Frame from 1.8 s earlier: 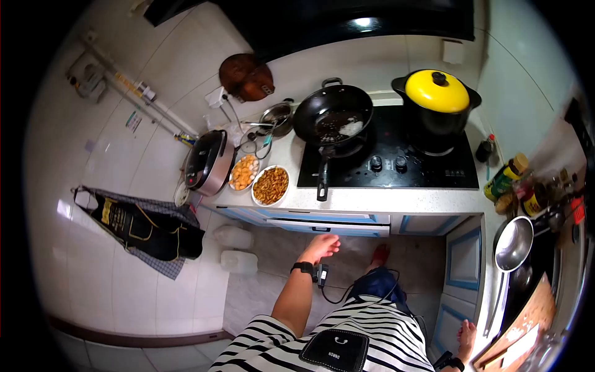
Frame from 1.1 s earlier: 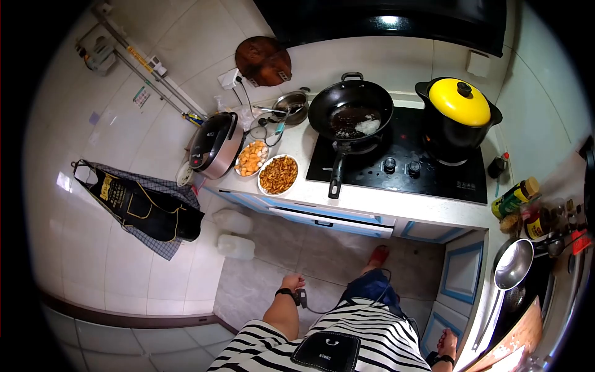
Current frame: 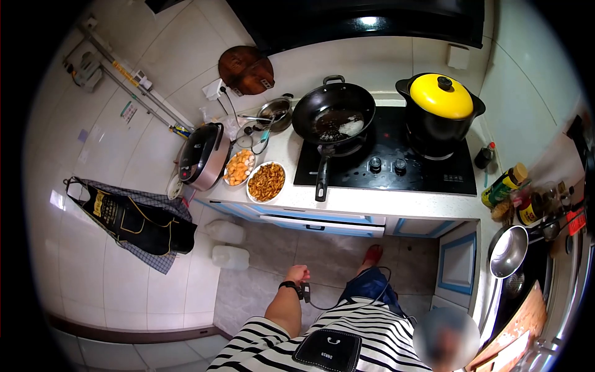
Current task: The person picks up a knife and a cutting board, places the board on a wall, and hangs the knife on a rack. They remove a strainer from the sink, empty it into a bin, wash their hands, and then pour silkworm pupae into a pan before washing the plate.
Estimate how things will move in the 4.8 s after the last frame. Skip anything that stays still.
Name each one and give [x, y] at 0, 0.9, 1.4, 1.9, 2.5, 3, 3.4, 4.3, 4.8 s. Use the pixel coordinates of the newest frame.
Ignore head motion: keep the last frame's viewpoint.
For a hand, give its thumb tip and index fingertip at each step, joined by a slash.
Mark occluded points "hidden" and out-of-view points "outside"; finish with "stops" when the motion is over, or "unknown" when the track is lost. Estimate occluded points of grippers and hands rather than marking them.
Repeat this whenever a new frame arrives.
wooden cutting board: [517, 331] [517, 331] [517, 331] [517, 331] [517, 331] [517, 331] [517, 331] [517, 331] [506, 343]
cleaver with wooden handle: [508, 354] [508, 354] [508, 354] [508, 354] [508, 354] [508, 354] [507, 357] [505, 349] [524, 300]
left hand: [306, 267]/[307, 267] [307, 267]/[309, 269] [318, 264]/[316, 268] [351, 244]/[349, 246] [478, 253]/[470, 249] [514, 288]/[508, 289] [513, 333]/[512, 334] [490, 361]/[498, 350] [512, 328]/[512, 322]
right hand: [448, 326]/[444, 330] [447, 327]/[443, 331] [448, 331]/[442, 338] [441, 353]/[434, 353] outside outside outside outside outside

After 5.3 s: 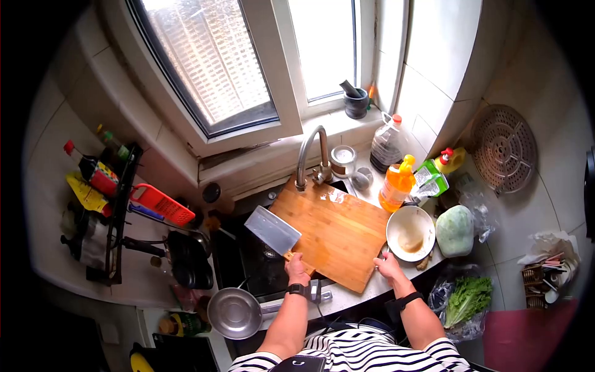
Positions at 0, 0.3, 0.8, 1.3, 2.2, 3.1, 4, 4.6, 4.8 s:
wooden cutting board: [331, 232] [324, 234] [319, 240] [335, 246] [380, 269] [389, 286] [484, 229] [571, 176] [566, 175]
cleaver with wooden handle: [276, 234] [265, 237] [260, 234] [284, 251] [340, 265] [353, 255] [366, 207] [329, 175] [311, 184]
left hand: [300, 253]/[296, 249] [291, 258]/[286, 255] [285, 265]/[279, 262] [307, 278]/[302, 277] [361, 299]/[358, 294] [383, 292]/[383, 285] [399, 263]/[391, 258] [366, 243]/[365, 235] [344, 250]/[348, 239]
right hand: [375, 259]/[384, 253] [368, 264]/[373, 259] [375, 248]/[373, 254] [388, 242]/[381, 253] [423, 325]/[424, 333] [465, 353]/[472, 353] [524, 318]/[521, 302] unknown

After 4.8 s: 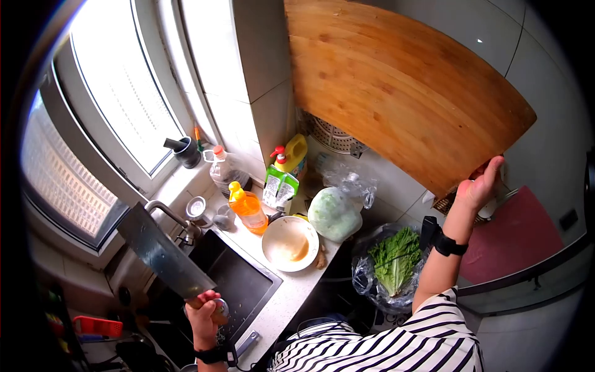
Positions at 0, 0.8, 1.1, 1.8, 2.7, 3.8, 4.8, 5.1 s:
wooden cutting board: [404, 93] [392, 91] [388, 90] [379, 98] [367, 108] [358, 104] stops
cleaver with wooden handle: [171, 256] [173, 286] [172, 285] [174, 285] [184, 272] [148, 206] [139, 259] [142, 264]
long thin wooden stick: [287, 48] [287, 48] [287, 48] [287, 48] [287, 48] [155, 241] [296, 63] [289, 82]
left hand: [212, 302]/[208, 293] [217, 319]/[214, 311] [217, 319]/[212, 315] [218, 319]/[210, 314] [226, 308]/[222, 303] [185, 238]/[177, 236] [185, 296]/[176, 295] [190, 300]/[180, 298]
right hand: [502, 160]/[495, 147] [489, 127]/[483, 125] [479, 122]/[474, 121] [462, 127]/[456, 128] [442, 136]/[435, 138] [234, 209]/[229, 185] [283, 32]/[289, 42] [275, 41]/[281, 51]

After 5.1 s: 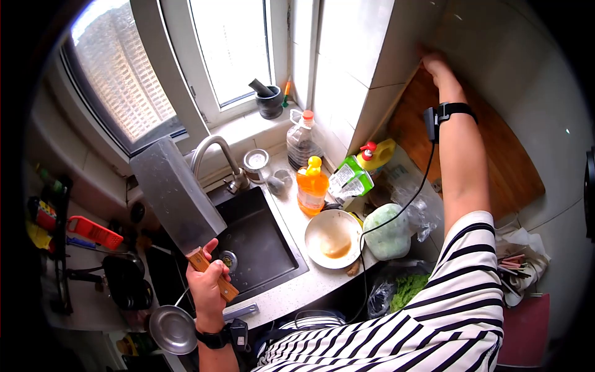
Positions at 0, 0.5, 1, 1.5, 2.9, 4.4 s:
cleaver with wooden handle: [181, 203] [194, 205] [241, 181] [388, 248] [419, 160] [419, 160]
long thin wooden stick: [407, 86] [400, 97] [407, 95] [407, 95] hidden hidden
left hand: [219, 262]/[209, 256] [230, 267]/[221, 261] [271, 249]/[268, 242] [378, 290]/[382, 255] [209, 298]/[213, 288] [163, 352]/[167, 350]
right hand: [417, 40]/[415, 53] [407, 59]/[415, 60] [359, 212]/[354, 179] [383, 266]/[390, 250] [421, 214]/[426, 198] [236, 318]/[234, 311]

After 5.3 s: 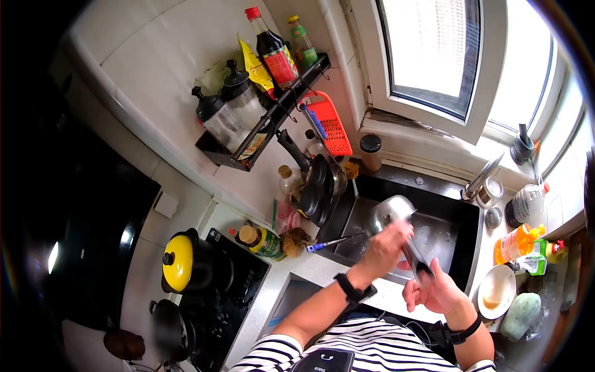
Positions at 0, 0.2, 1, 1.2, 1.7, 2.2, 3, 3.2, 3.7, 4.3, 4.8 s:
large steel ladle: [392, 216] [400, 218] [380, 202] [365, 206] [344, 207] stops
blue-handled perforated skimmer: [372, 226] [372, 226] [372, 226] [372, 226] [372, 226] [387, 220] [403, 229] [412, 226] [445, 232] [409, 259] [420, 206]
left hand: [405, 243]/[408, 231] [368, 179]/[367, 176] [338, 155]/[338, 154] [330, 156]/[330, 154] [335, 184]/[328, 172] [324, 250]/[321, 244] [354, 274]/[352, 276] [359, 290]/[360, 290] [366, 305]/[367, 305] [309, 260]/[330, 262] [291, 270]/[306, 269]
right hand: [438, 259]/[404, 274] [465, 263]/[435, 266] [490, 297]/[476, 292] [484, 297]/[471, 294] [484, 301]/[471, 299] [483, 305]/[471, 303] [482, 310]/[471, 308] [478, 305]/[468, 304] [400, 290]/[402, 265] [385, 187]/[394, 187] [356, 112]/[373, 113]

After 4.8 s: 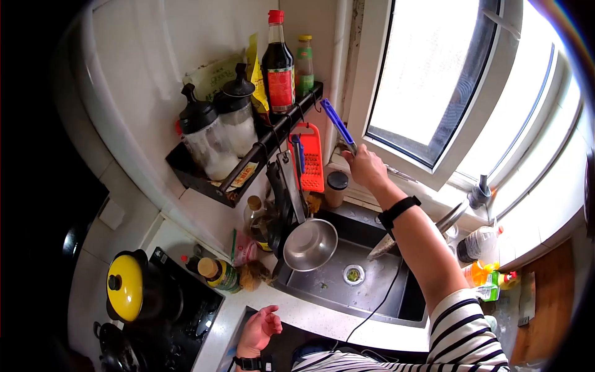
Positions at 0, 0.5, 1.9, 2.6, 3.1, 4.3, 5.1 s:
blue-handled perforated skimmer: [384, 246] [390, 241] [324, 216] [324, 216] [324, 216] [324, 216] hidden
round metal drain strainer: [353, 274] [353, 274] [353, 274] [353, 274] [353, 274] [354, 278] outside
left hand: [262, 311]/[276, 309] [257, 298]/[271, 297] [264, 298]/[276, 297] [350, 278]/[349, 277] [366, 250]/[363, 249] [353, 273]/[352, 269] outside/[403, 370]
right hand: [346, 153]/[360, 156] [344, 148]/[359, 152] [355, 222]/[354, 218] [433, 340]/[431, 337] [431, 357]/[430, 355] [404, 371]/[404, 371] outside

